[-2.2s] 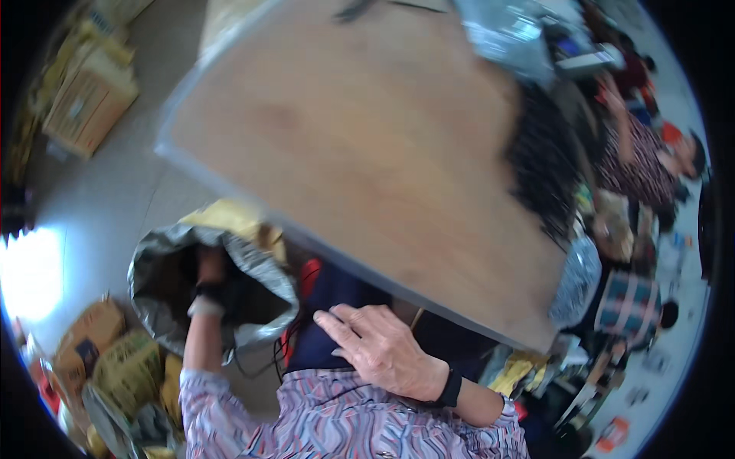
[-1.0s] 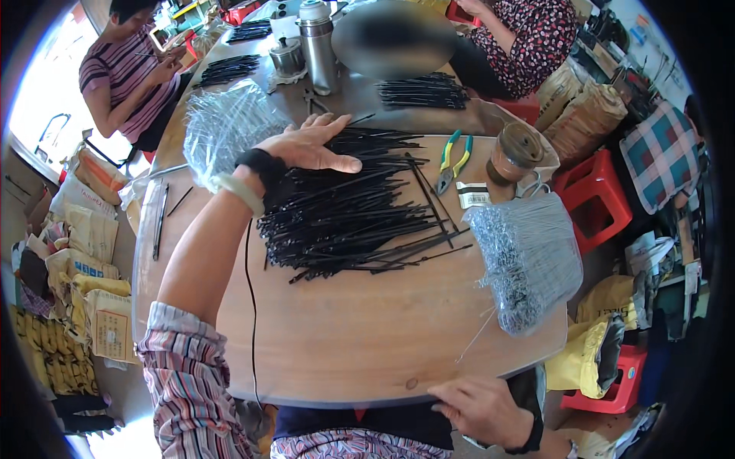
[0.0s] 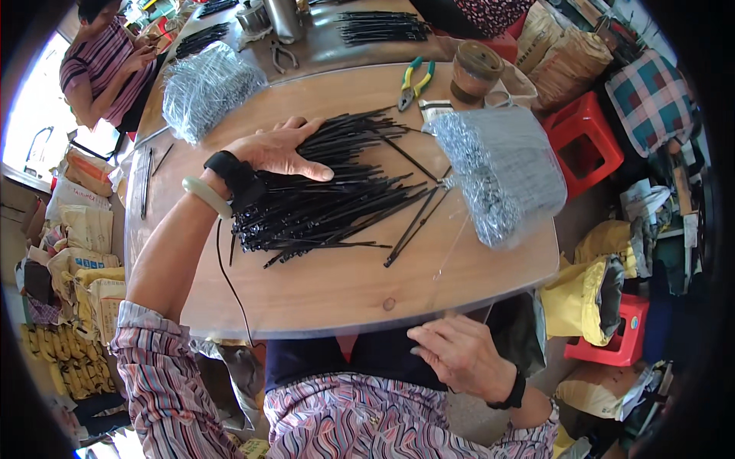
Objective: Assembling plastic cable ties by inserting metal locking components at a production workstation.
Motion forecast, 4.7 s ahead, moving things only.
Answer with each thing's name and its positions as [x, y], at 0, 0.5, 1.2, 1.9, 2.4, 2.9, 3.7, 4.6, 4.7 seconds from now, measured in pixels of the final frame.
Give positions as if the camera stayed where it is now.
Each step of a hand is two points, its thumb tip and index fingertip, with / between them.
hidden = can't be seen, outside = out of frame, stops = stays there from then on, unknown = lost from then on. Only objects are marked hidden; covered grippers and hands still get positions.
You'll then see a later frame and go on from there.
hinged black plastic tie: [415, 226] [415, 226] [416, 240] [312, 326] [331, 333] [352, 324] [352, 357] [276, 328] [240, 318]
thin hooked metal wire: [451, 249] [461, 241] [405, 357] [339, 339] [349, 329] hidden hidden hidden hidden
left hand: [327, 184]/[316, 121] [359, 287]/[363, 281] [382, 276]/[375, 270] [326, 354]/[334, 309] [330, 354]/[352, 314] [324, 341]/[319, 332] [318, 363]/[332, 342] [280, 359]/[280, 339] [245, 352]/[242, 333]
right hand: [420, 350]/[418, 332] [453, 273]/[444, 258] [422, 349]/[416, 345] [359, 340]/[351, 332] [366, 339]/[356, 330] [390, 323]/[377, 310] [353, 332]/[354, 325] [380, 312]/[371, 294] [430, 279]/[425, 259]

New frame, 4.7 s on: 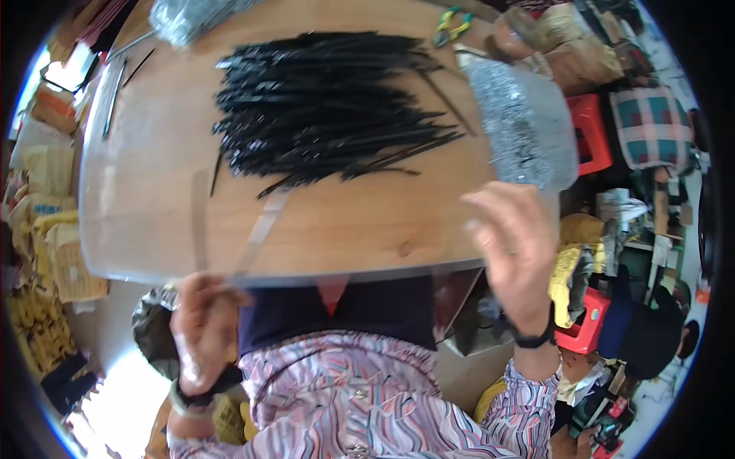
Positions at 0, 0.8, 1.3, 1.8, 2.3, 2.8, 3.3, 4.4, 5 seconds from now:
hinged black plastic tie: [230, 258] [327, 291] [215, 243] [226, 206] stops
hinged black plastic tie: hidden hidden [376, 170] [376, 170] [371, 183] [346, 187] [284, 218] [276, 244] [269, 274]
thin hooked metal wire: hidden hidden hidden hidden hidden hidden [530, 161] [473, 183] [463, 198]
left hand: [222, 303]/[219, 277] [279, 320]/[285, 299] [201, 288]/[199, 266] [282, 211]/[287, 182] [299, 208]/[305, 195] [234, 223]/[259, 197] [271, 296]/[278, 243] [275, 317]/[266, 248] [272, 332]/[263, 258]
right hand: [474, 223]/[476, 198] [393, 251]/[368, 235] [495, 199]/[491, 183] [608, 168]/[609, 163] [623, 177]/[620, 169] [579, 147]/[574, 143] [572, 163]/[573, 159] [474, 224]/[462, 220] [438, 265]/[440, 259]

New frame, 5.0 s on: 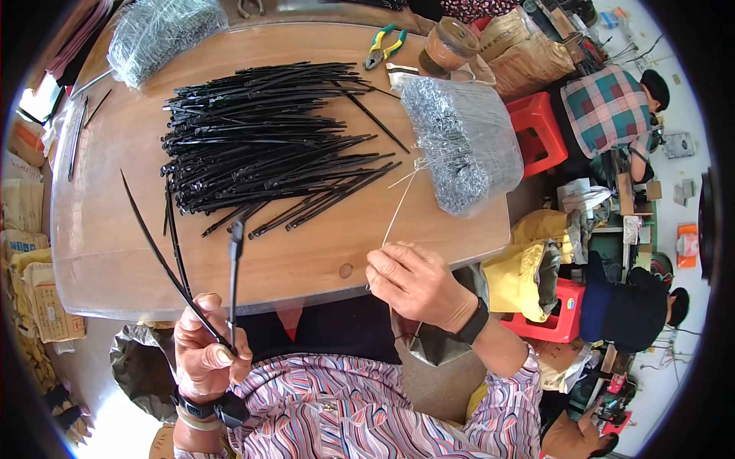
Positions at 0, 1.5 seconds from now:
hinged black plastic tie: [210, 304] [287, 313]
thin hooked metal wire: [395, 216] [305, 330]
left hand: [225, 357]/[212, 291] [303, 342]/[307, 289]
right hand: [378, 283]/[378, 277] [323, 327]/[305, 322]

